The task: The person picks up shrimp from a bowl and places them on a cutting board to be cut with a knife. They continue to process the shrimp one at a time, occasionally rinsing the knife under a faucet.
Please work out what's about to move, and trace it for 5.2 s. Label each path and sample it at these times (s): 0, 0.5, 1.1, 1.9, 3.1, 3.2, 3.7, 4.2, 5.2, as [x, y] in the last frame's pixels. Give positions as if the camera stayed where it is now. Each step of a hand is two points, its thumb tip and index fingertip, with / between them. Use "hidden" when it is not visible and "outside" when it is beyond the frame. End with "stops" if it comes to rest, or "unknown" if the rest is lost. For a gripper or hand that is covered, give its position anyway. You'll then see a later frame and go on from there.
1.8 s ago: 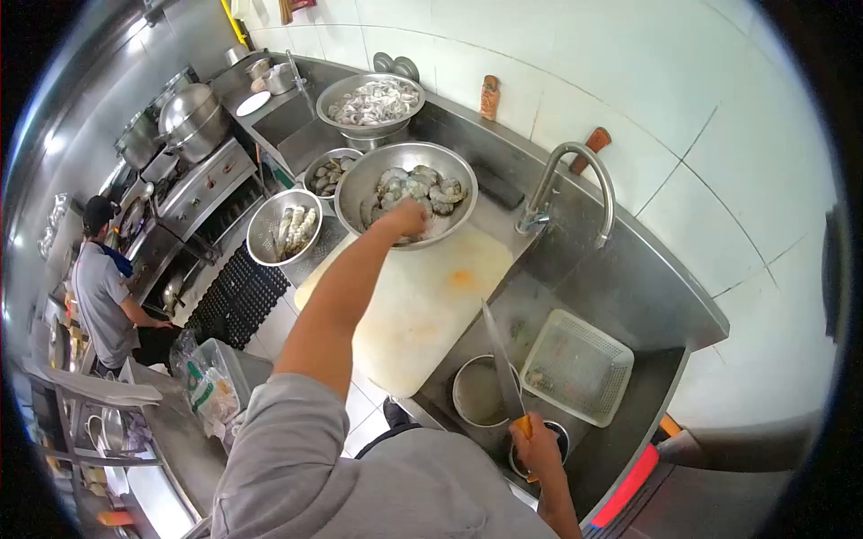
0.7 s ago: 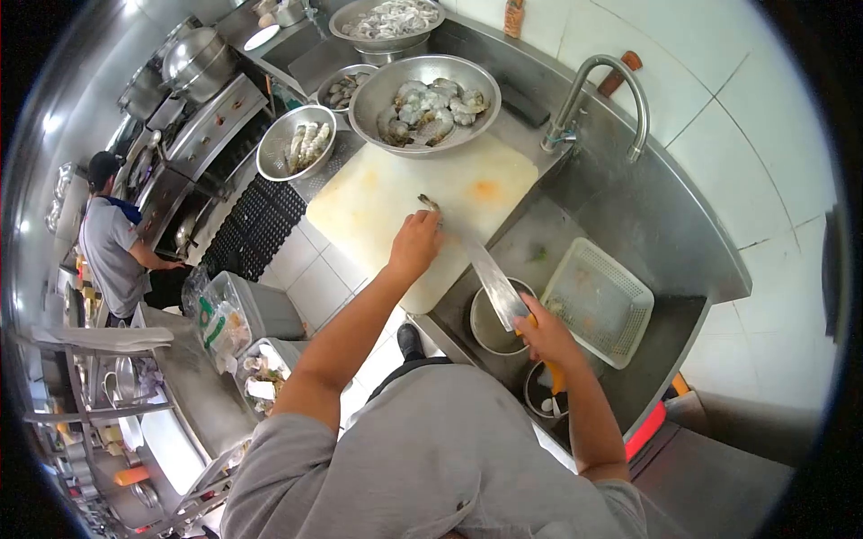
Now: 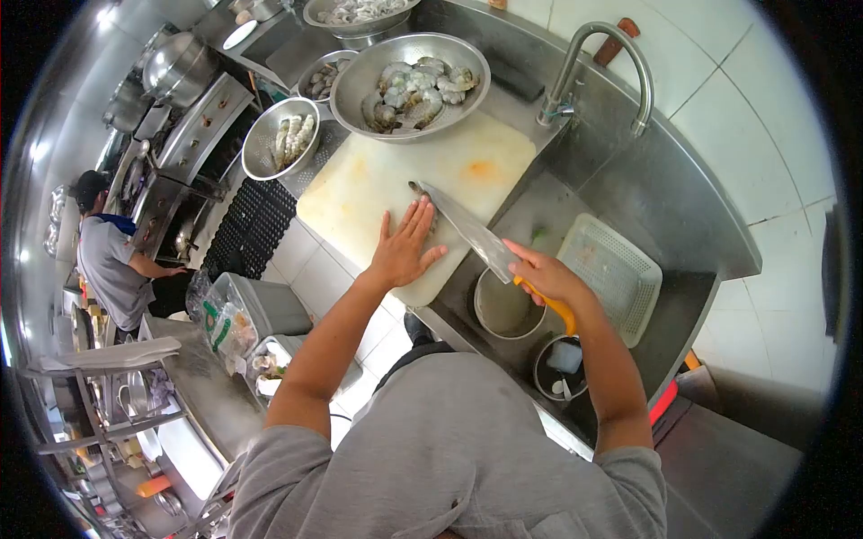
large knife with orange handle: [491, 251] [486, 300] [475, 328] [534, 306] [527, 304] [519, 301] [502, 294] [501, 283] [498, 260]
raw peeled shrimp with tail: [427, 208] [429, 205] [430, 207] [428, 205] [437, 213] [445, 211] [439, 203] stops
left hand: [443, 250]/[429, 205] [448, 251]/[427, 205] [449, 250]/[426, 203] [420, 218]/[419, 218] [428, 217]/[434, 203] [427, 233]/[440, 222] [432, 219]/[441, 201] stops
right hand: [512, 267]/[506, 241] [501, 325]/[504, 294] [491, 363]/[495, 328] [536, 335]/[539, 327] [531, 335]/[540, 339] [523, 335]/[534, 337] [508, 326]/[522, 317] [512, 326]/[527, 310] [508, 302]/[522, 293]

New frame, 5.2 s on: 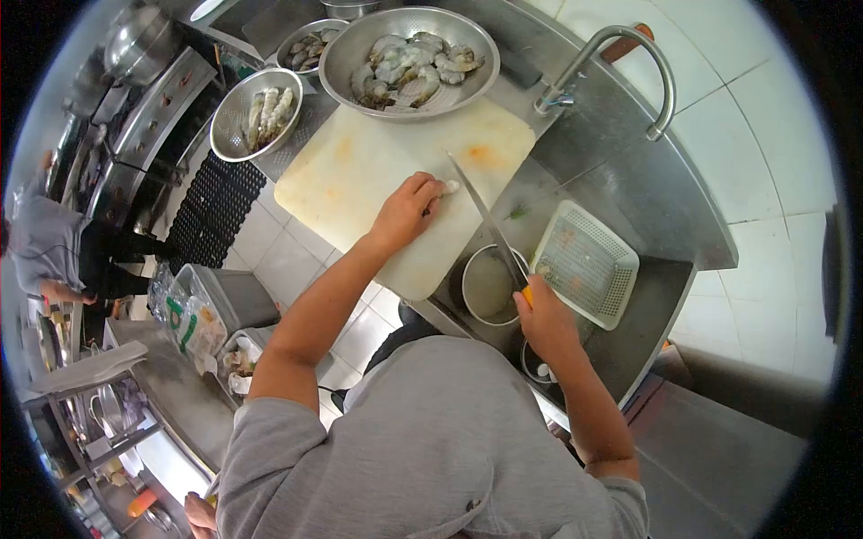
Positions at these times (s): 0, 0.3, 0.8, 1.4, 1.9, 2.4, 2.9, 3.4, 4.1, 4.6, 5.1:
large knife with orange handle: [506, 252] [507, 268] [498, 250] [488, 247] [491, 255] [500, 269] [494, 262] [479, 253] [485, 263] [482, 261] [533, 274]
raw peeled shrimp with tail: [446, 189] [447, 187] [443, 189] [445, 186] [444, 189] [441, 190] [439, 189] [437, 189] [435, 191] [437, 190] [424, 177]
left hand: [436, 203]/[444, 187] [432, 205]/[444, 188] [433, 201]/[438, 190] [433, 204]/[437, 192] [430, 207]/[434, 195] [427, 211]/[429, 199] [422, 211]/[422, 201] [423, 212]/[424, 204] [419, 214]/[419, 204] [418, 215]/[419, 207] [422, 186]/[416, 176]
right hand: [517, 295]/[530, 285] [521, 314]/[532, 305] [514, 297]/[527, 287] [505, 288]/[516, 277] [509, 298]/[519, 287] [523, 315]/[533, 306] [515, 307]/[528, 298] [502, 298]/[511, 286] [506, 309]/[517, 297] [500, 301]/[512, 288] [540, 320]/[550, 306]

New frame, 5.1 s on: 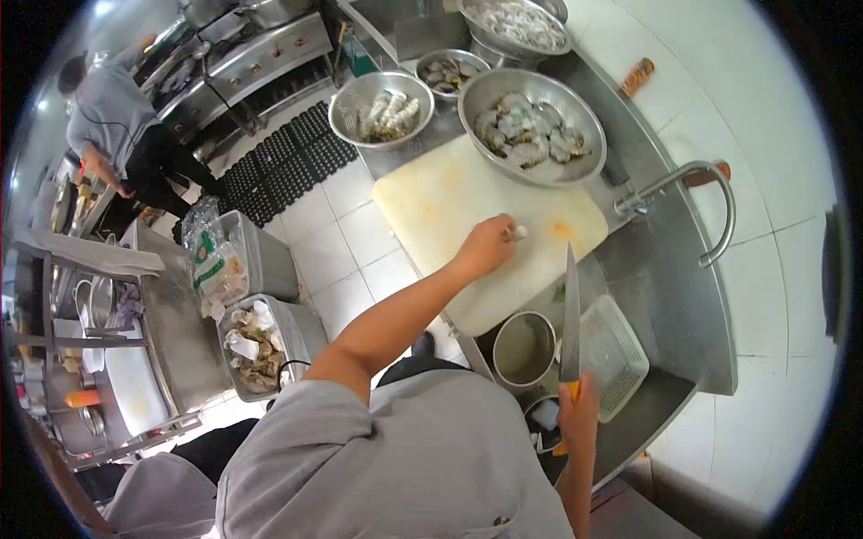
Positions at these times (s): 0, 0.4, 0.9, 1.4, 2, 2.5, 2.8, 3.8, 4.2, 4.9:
large knife with orange handle: [570, 348] [550, 345] [555, 354] [563, 363] [561, 375] [571, 372] [635, 353] [571, 416] [562, 410] [556, 330]
raw peeled shrimp with tail: [515, 233] [378, 104] hidden hidden hidden hidden hidden hidden hidden hidden
raw peeled shrimp with tail: hidden hidden hidden hidden hidden hidden hidden hidden [513, 118] [508, 241]
left hand: [511, 240]/[508, 229] [371, 97]/[372, 94] [307, 431]/[299, 427] [354, 459]/[348, 456] [357, 468]/[352, 465] [349, 470]/[345, 467] [333, 472]/[331, 469] [502, 133]/[501, 131] [510, 135]/[508, 134] [501, 271]/[504, 255]
right hand: [564, 388]/[574, 380] [545, 386]/[558, 377] [556, 393]/[567, 381] [562, 401]/[573, 386] [561, 411]/[570, 397] [569, 405]/[576, 394] [624, 377]/[620, 379] [541, 449]/[563, 439] [544, 421]/[564, 409] [564, 361]/[565, 351]

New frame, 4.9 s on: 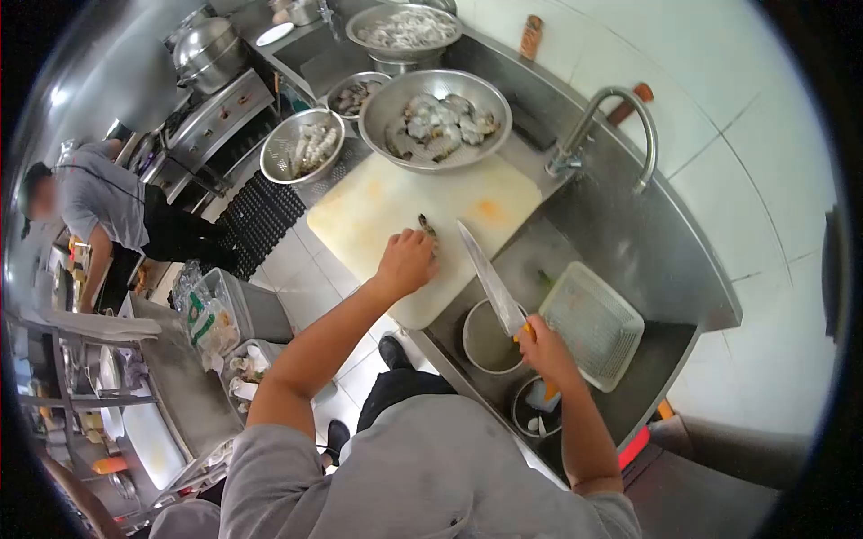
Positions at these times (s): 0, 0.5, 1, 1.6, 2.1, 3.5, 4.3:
large knife with orange handle: [504, 305] [501, 293] [496, 286] [478, 340] [472, 352] [502, 361] [487, 349]
raw peeled shrimp with tail: [429, 230] [438, 241] [436, 238] hidden hidden [438, 241] [449, 250]
left hand: [430, 260]/[429, 245] [430, 258]/[416, 237] [447, 291]/[436, 245] unknown
right hand: [519, 334]/[522, 324] [516, 310]/[513, 280] [510, 302]/[507, 275] [489, 367]/[497, 337] [483, 383]/[493, 352] [513, 392]/[522, 363] [498, 378]/[506, 351]

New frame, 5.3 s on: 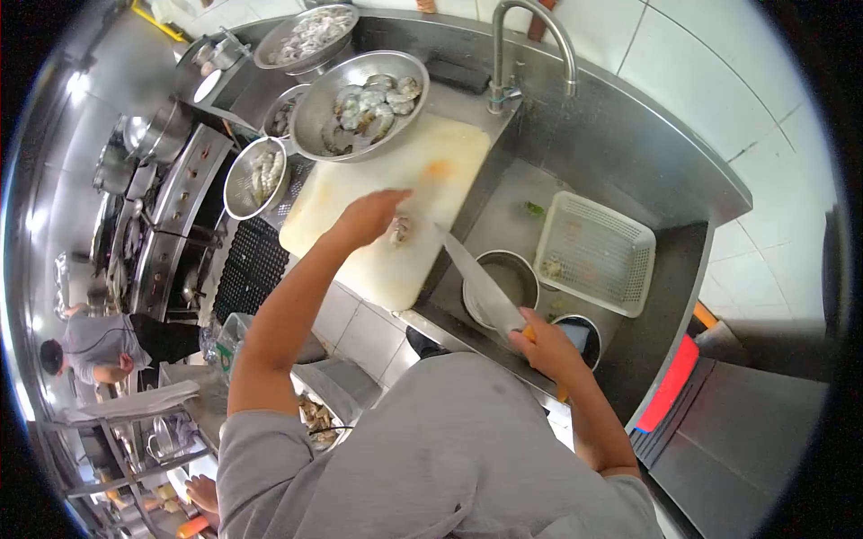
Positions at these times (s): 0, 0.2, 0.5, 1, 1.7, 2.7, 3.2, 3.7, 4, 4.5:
large knife with orange handle: [496, 305] [492, 297] [486, 291] [492, 289] [486, 278] [463, 253] [483, 263] [462, 256] stops
left hand: [392, 211]/[407, 194] [389, 240]/[407, 225] [398, 223]/[403, 204] [402, 241]/[406, 222] [405, 238]/[401, 226] [406, 241]/[411, 219] [405, 243]/[405, 223] stops
right hand: [512, 338]/[521, 310] [506, 335]/[512, 301] [504, 337]/[510, 307] [506, 334]/[519, 311] [502, 316]/[515, 294] [484, 287]/[498, 274] [505, 300]/[516, 281] [488, 291]/[499, 278] stops

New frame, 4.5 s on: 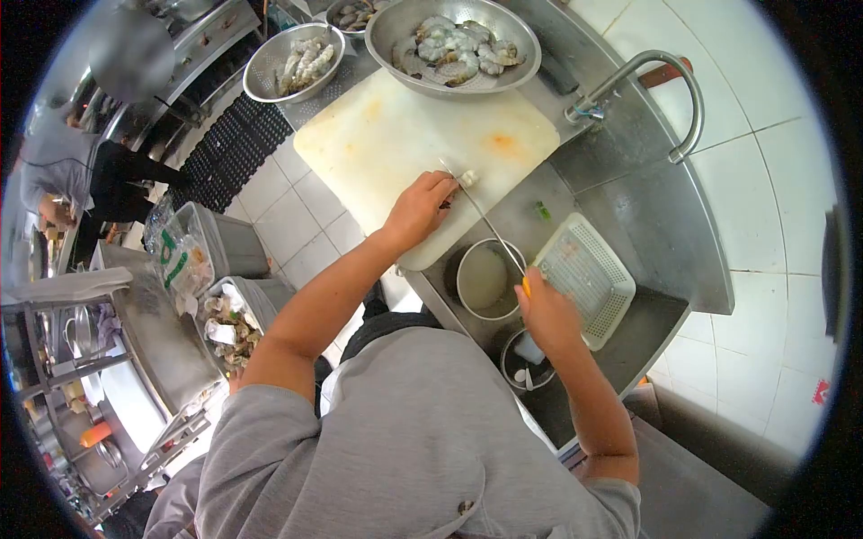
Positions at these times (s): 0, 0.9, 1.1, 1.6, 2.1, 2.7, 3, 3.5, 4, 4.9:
large knife with orange handle: [502, 243] [495, 240] [506, 258] [491, 244] [501, 262] [505, 278] [493, 263] [508, 250] [522, 284] [515, 278]
raw peeled shrimp with tail: [462, 182] [459, 183] [456, 185] [456, 184] [455, 185] [455, 186] [454, 186] [450, 189] [448, 161] hidden
left hand: [445, 206]/[456, 185] [442, 205]/[449, 192] [439, 204]/[441, 194] [442, 207]/[444, 196] [438, 209]/[439, 198] [433, 209]/[433, 200] [433, 208]/[433, 198] [431, 213]/[432, 202] [452, 169]/[446, 154] [490, 68]/[492, 60]
right hand: [518, 290]/[532, 282] [512, 287]/[525, 278] [523, 307]/[537, 298] [510, 290]/[523, 281] [521, 309]/[534, 299] [523, 326]/[538, 316] [509, 305]/[523, 295] [522, 302]/[538, 287] [524, 333]/[534, 327] [517, 328]/[528, 315]

